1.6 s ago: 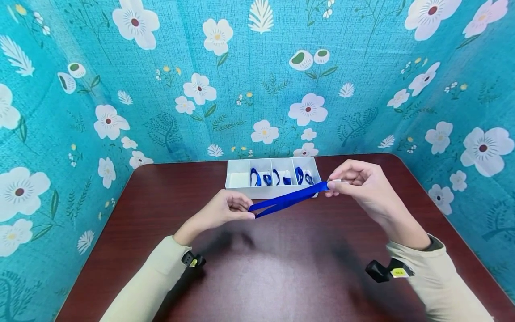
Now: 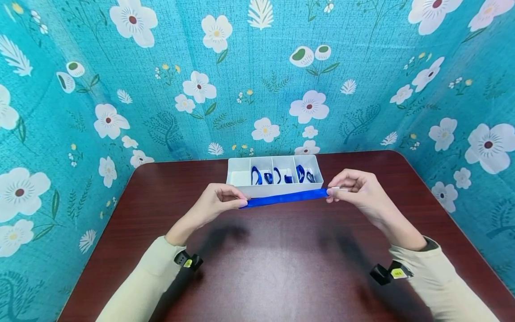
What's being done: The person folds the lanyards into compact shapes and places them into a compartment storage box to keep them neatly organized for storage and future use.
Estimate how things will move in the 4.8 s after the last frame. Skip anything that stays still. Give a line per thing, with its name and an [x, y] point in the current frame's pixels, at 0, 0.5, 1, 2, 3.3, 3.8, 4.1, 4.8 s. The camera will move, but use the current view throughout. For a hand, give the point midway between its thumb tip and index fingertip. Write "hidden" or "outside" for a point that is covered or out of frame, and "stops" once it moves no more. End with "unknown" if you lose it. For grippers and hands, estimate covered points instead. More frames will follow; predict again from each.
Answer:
blue lanyard with white clip: [286, 198] [285, 199] [281, 197] [276, 199] [272, 196] [271, 195] [272, 193] [273, 190]
left hand: [250, 203] [249, 206] [247, 198] [252, 193] [271, 190] [274, 192] stops
right hand: [334, 189] [332, 189] [327, 190] [311, 190] [286, 190] [280, 190] [279, 189] [280, 185]

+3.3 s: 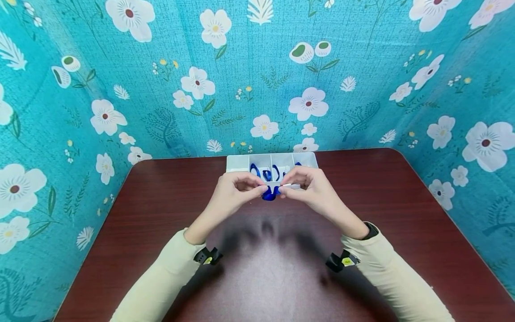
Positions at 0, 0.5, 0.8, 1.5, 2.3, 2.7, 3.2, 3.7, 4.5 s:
blue lanyard with white clip: [271, 193] [271, 193] [271, 191] [273, 187] [271, 183] [269, 186] [265, 187] [269, 185] [272, 184]
right hand: [285, 188] [280, 188] [279, 187] [279, 183] [277, 184] [281, 182] [284, 181] [290, 179] [298, 180]

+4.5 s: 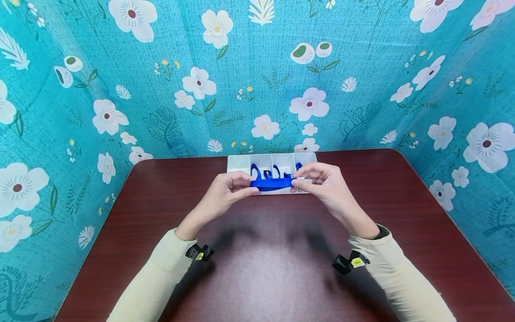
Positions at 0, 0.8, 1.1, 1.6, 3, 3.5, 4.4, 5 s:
left hand: [261, 189] [260, 187] [259, 186] [259, 182] [265, 183] [271, 183] [276, 182] [276, 180]
right hand: [298, 180] [297, 182] [296, 183] [296, 183] [289, 183] [283, 184] stops

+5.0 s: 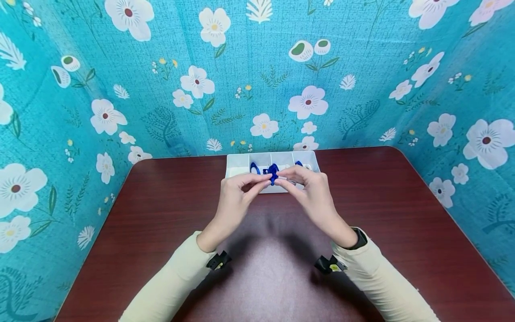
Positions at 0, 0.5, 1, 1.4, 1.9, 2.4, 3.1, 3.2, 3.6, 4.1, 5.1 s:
left hand: [275, 179] [277, 181] [279, 181] [279, 186] [278, 179] [276, 177] [260, 167] [252, 164] [231, 156] [230, 160] [230, 162]
right hand: [281, 179] [279, 184] [281, 185] [282, 186] [287, 176] [284, 170] [287, 167] [287, 167] [286, 170] [285, 170] [277, 166]

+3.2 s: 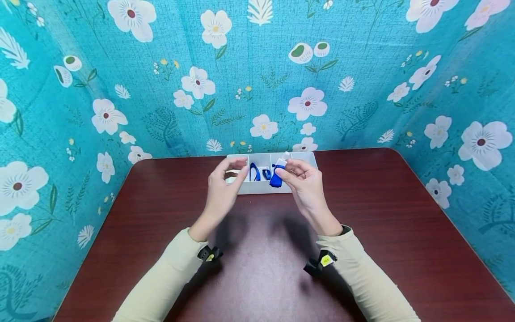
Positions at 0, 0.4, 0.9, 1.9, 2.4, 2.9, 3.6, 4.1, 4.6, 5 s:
blue lanyard with white clip: [278, 176] [276, 178] [276, 177] [270, 173] [262, 170] [255, 168] [243, 166] [238, 166] [236, 172] hidden
left hand: [252, 163] [231, 156] [230, 160] stops
right hand: [287, 167] [285, 169] [284, 170] [277, 166] [267, 161] [259, 158] [246, 158] [241, 161] [239, 162] [234, 163]

